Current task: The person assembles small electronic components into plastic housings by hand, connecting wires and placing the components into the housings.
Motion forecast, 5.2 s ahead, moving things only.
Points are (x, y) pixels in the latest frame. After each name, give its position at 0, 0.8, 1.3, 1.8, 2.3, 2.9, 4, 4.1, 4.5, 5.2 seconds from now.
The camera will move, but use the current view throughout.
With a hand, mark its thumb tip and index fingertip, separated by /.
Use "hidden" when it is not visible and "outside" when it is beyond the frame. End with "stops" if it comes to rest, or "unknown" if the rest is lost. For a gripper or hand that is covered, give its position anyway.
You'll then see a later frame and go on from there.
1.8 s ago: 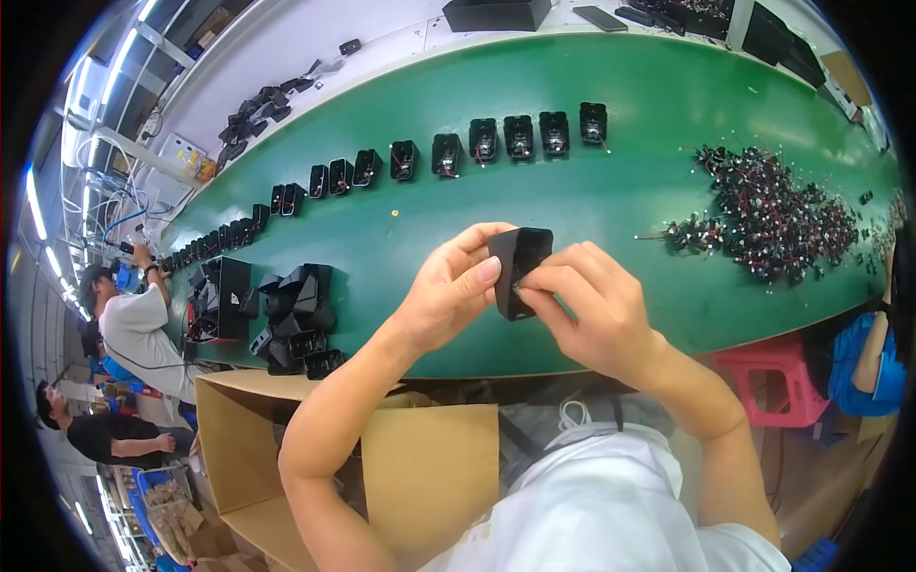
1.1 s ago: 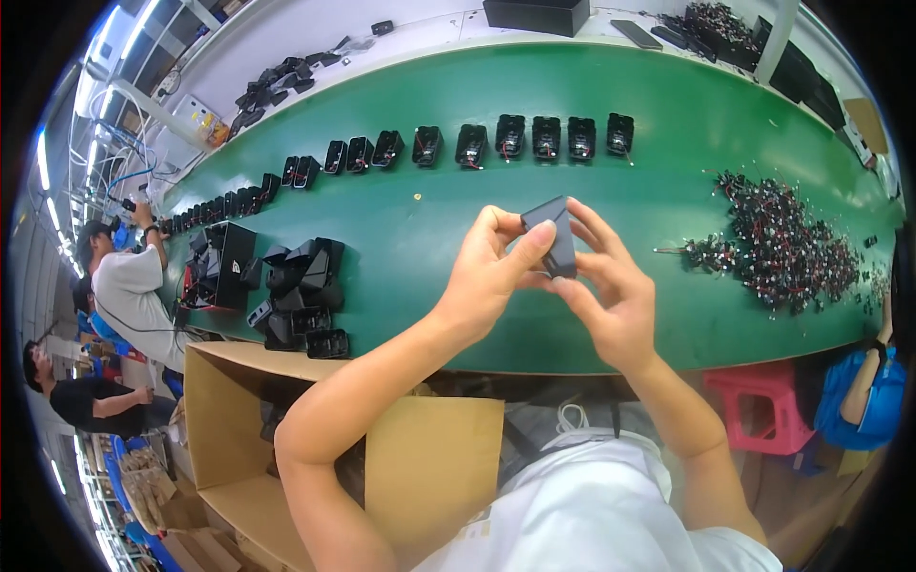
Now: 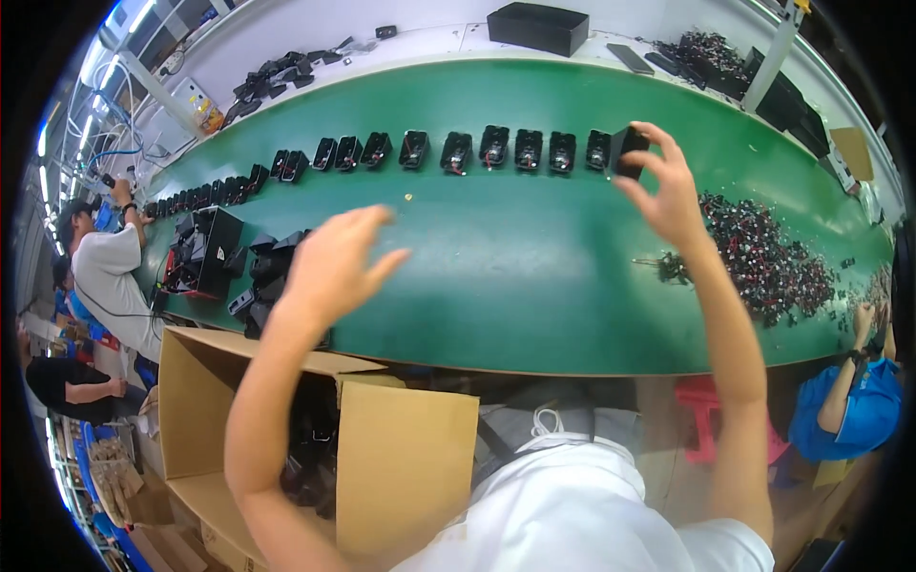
black plastic housing: hidden (392, 255) (540, 285) (536, 284) (536, 285) (587, 295) (581, 309) (583, 304) (608, 289) (658, 161)
small wired circuit board: hidden (671, 252) (638, 240) (619, 268) (606, 265) (576, 319) (569, 347) (569, 339) (597, 327) hidden
small wired circuit board: hidden hidden (629, 253) (604, 276) (599, 300) stops
left hand: (402, 254)/(383, 221) (394, 272)/(385, 249) (508, 310)/(537, 271) (509, 321)/(545, 266) (520, 320)/(530, 270) (539, 334)/(582, 297) (525, 350)/(572, 315) (524, 344)/(571, 307) (562, 312)/(590, 277) (365, 309)/(344, 268)
right hand: (622, 181)/(630, 161) (674, 257)/(676, 248) (645, 235)/(645, 226) (630, 270)/(620, 256) (618, 270)/(615, 266) (588, 320)/(583, 312) (579, 350)/(578, 343) (576, 350)/(574, 340) (592, 356)/(585, 317) (650, 188)/(657, 170)

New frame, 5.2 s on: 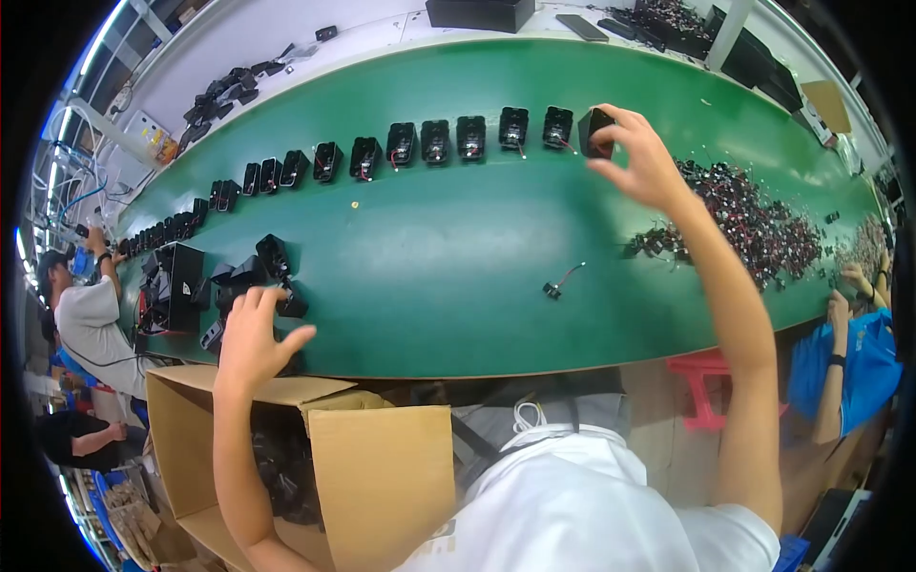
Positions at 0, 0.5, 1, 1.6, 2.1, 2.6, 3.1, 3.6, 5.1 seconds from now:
black plastic housing: (292, 302) (317, 305) (496, 284) (505, 317) (505, 319) (502, 328) (500, 333) (538, 293) (611, 124)
black plastic housing: (273, 257) (273, 257) (273, 257) (273, 257) (273, 257) (273, 257) (273, 257) (273, 257) (352, 229)
small wired circuit board: (552, 290) (552, 290) (551, 288) (532, 344) (523, 343) (517, 350) (503, 356) hidden hidden
left hand: (304, 335)/(280, 296) (314, 338)/(304, 305) (486, 305)/(494, 264) (485, 349)/(518, 291) (488, 349)/(523, 297) (477, 363)/(518, 306) (472, 363)/(519, 305) (529, 326)/(556, 277) (351, 243)/(347, 199)
right hand: (597, 163)/(603, 142) (607, 154)/(602, 133) (557, 301)/(556, 286) (542, 351)/(533, 332) (546, 340)/(544, 336) (541, 346)/(543, 343) (523, 349)/(531, 344) (568, 336)/(561, 300) (624, 151)/(628, 134)

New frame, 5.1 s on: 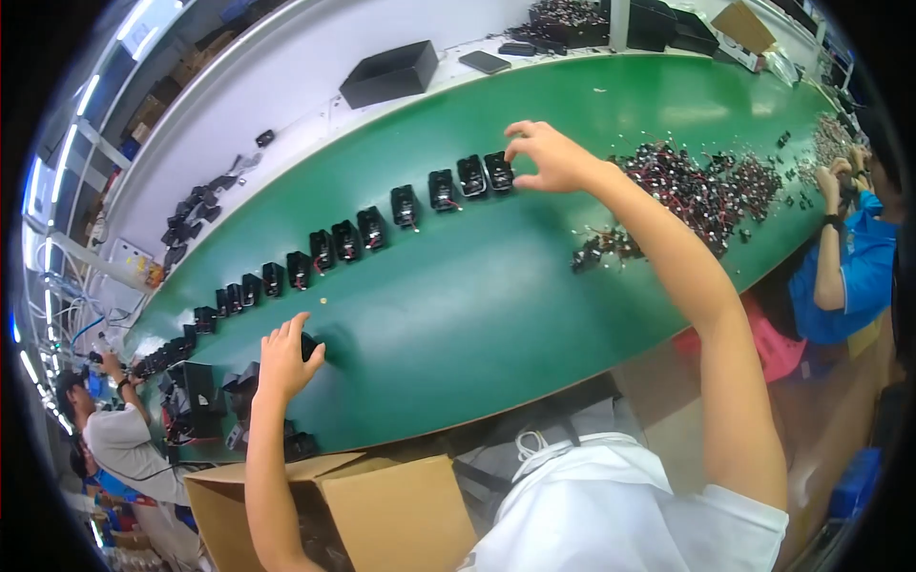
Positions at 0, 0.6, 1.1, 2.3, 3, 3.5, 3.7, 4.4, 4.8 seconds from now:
black plastic housing: (499, 172) (486, 189) stops
black plastic housing: (308, 346) (411, 339) (429, 342) (466, 351) (500, 365) (505, 369) (506, 369) (508, 365) (500, 352)
small wired circuit board: hidden (570, 287) (605, 279) (620, 288) (627, 300) (556, 374) (514, 385) (519, 376) hidden
left hand: (316, 354)/(301, 318) (420, 364)/(414, 308) (436, 365)/(432, 311) (471, 387)/(465, 316) (506, 412)/(500, 332) (514, 417)/(504, 334) (517, 419)/(507, 331) (523, 409)/(517, 321) (531, 376)/(501, 312)
right hand: (525, 189)/(524, 171) (573, 292)/(565, 278) (609, 285)/(601, 268) (632, 293)/(629, 281) (632, 301)/(636, 295) (567, 364)/(570, 357) (520, 387)/(527, 380) (529, 378)/(525, 366) (532, 381)/(518, 364)

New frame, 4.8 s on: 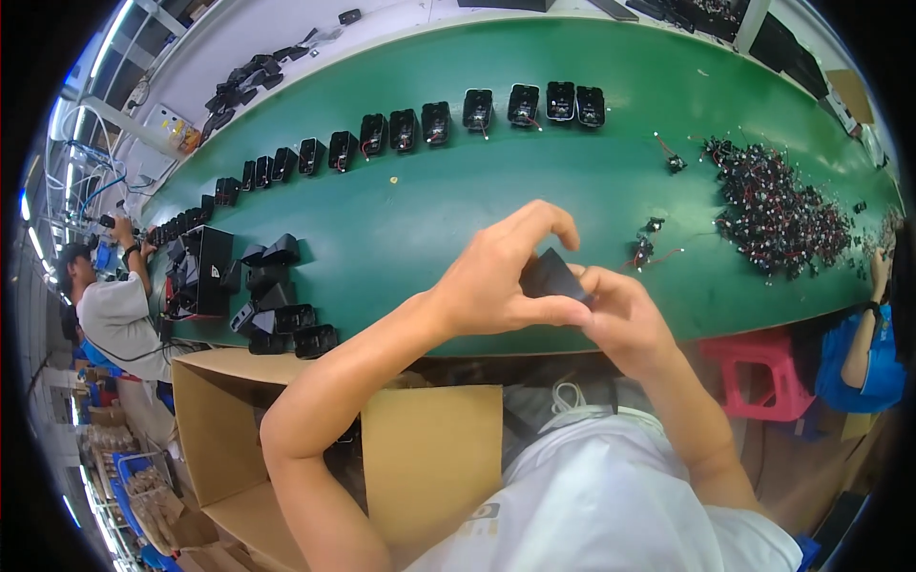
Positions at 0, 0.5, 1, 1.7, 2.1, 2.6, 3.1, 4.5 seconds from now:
black plastic housing: (555, 283) (573, 293) (559, 299) (625, 100) (623, 105) (611, 101) stops
black plastic housing: (282, 250) (282, 250) (282, 250) (282, 245) (333, 197) (512, 250) (526, 256) (561, 272)
small wired circuit board: (674, 163) (674, 163) (674, 163) (674, 163) (674, 163) (680, 164) (696, 169) (564, 287)
left hand: (579, 323)/(568, 238) (558, 316)/(574, 261) (557, 326)/(559, 264) (295, 261)/(282, 227) (342, 207)/(329, 186) (518, 242)/(511, 232) (543, 230)/(531, 248) (569, 203)/(556, 269)
right hand: (579, 330)/(567, 305) (607, 301)/(566, 286) (600, 295)/(552, 288) (632, 121)/(630, 105) (628, 129)/(627, 115) (675, 180)/(668, 165) (691, 188)/(692, 178) (578, 307)/(587, 304)

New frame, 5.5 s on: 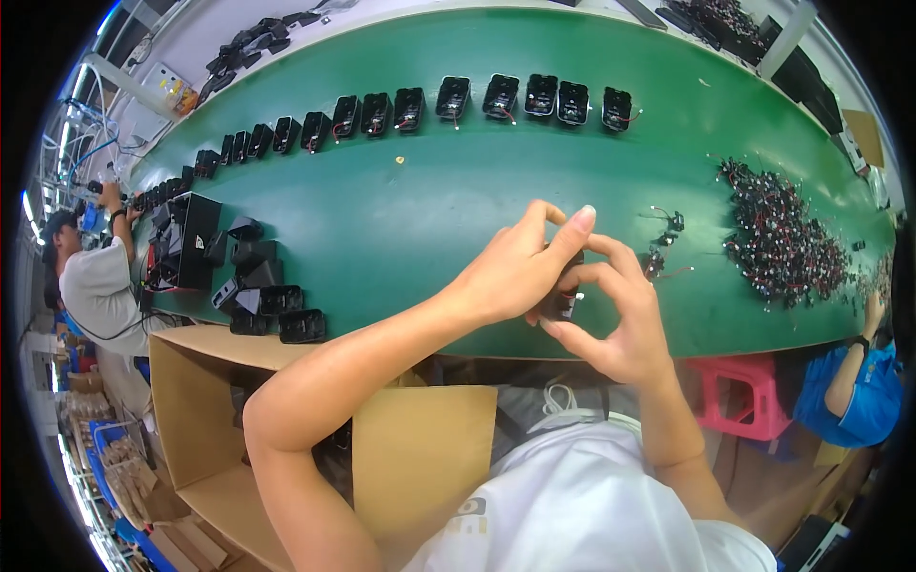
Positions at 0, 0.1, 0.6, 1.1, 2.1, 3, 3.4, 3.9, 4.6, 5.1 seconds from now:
black plastic housing: (561, 289) (567, 285) (645, 160) (661, 118) (692, 125) stops
black plastic housing: (281, 299) (281, 299) (278, 302) (304, 296) (587, 273) (616, 278) (620, 269) (625, 275) (625, 292) (610, 270)
black plastic housing: (302, 326) (302, 326) (302, 326) (316, 319) (538, 219) stops
small wired circuit board: (676, 222) (676, 222) (676, 222) (676, 222) (664, 259) (616, 271) (626, 265) (626, 268) (619, 282) (615, 290)
left hand: (592, 213)/(562, 235) (589, 206)/(555, 216) (277, 315)/(246, 281) (303, 327)/(298, 281) (585, 271)/(573, 255) (605, 306)/(600, 240) (615, 291)/(598, 231) (612, 302)/(609, 235) (609, 315)/(626, 250) (619, 257)/(597, 262)
right hand: (557, 327)/(569, 289) (570, 327)/(578, 287) (663, 181)/(648, 150) (657, 138)/(663, 123) (665, 271)/(664, 250) (613, 282)/(626, 281) (622, 274)/(635, 276) (616, 277)/(632, 275) (627, 289)/(620, 260) (615, 299)/(619, 272)

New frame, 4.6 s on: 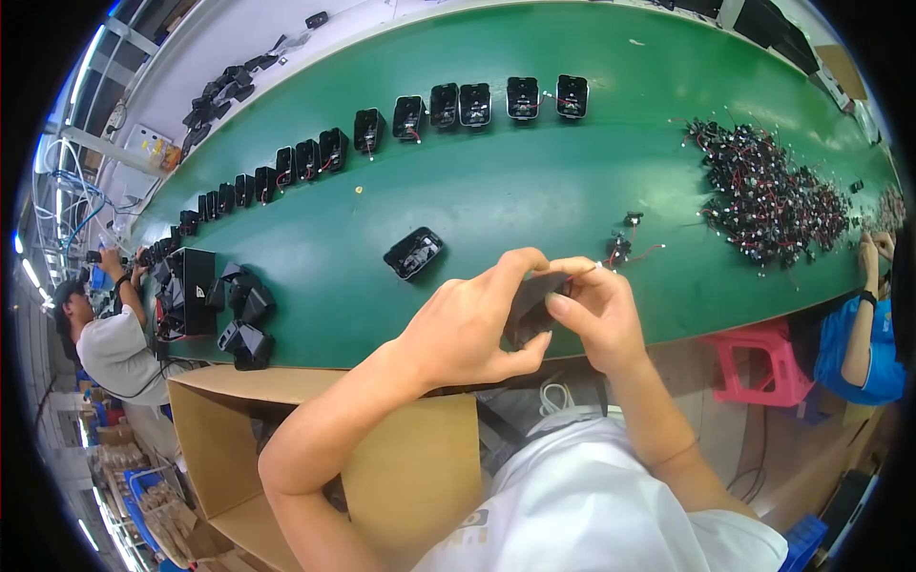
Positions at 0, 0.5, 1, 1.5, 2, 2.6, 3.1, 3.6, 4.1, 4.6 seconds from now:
black plastic housing: (534, 307) (514, 286) (506, 313) (502, 300) (513, 304) (527, 271) (609, 95) (601, 91) stops
black plastic housing: (412, 253) (412, 253) (412, 253) (412, 253) (412, 253) (412, 253) (412, 253) (499, 237) (526, 245) (542, 241)
small wired circuit board: (541, 293) (540, 302) (527, 321) (512, 328) (506, 318) hidden hidden hidden hidden hidden
small wired circuit board: (633, 220) (633, 220) (633, 220) (633, 220) (633, 220) (633, 220) (633, 220) (633, 220) (660, 184) (682, 190)
tangled wired circuit boards: (617, 250) (617, 250) (617, 250) (617, 250) (617, 250) (617, 250) (617, 250) (617, 250) (630, 196) (666, 205)
left hand: (536, 329)/(538, 258) (526, 269)/(515, 274) (524, 256)/(491, 299) (506, 233)/(483, 287) (528, 237)/(495, 292) (522, 192)/(532, 279) (479, 243)/(437, 195) (485, 275)/(511, 241) (505, 276)/(510, 231) (527, 274)/(525, 230)
right hand: (554, 298)/(545, 267) (545, 310)/(542, 281) (539, 328)/(537, 316) (525, 330)/(530, 324) (521, 328)/(521, 316) (551, 320)/(543, 290) (607, 129)/(612, 106) (650, 139)/(629, 116) (669, 196)/(668, 185) (687, 191)/(693, 186)

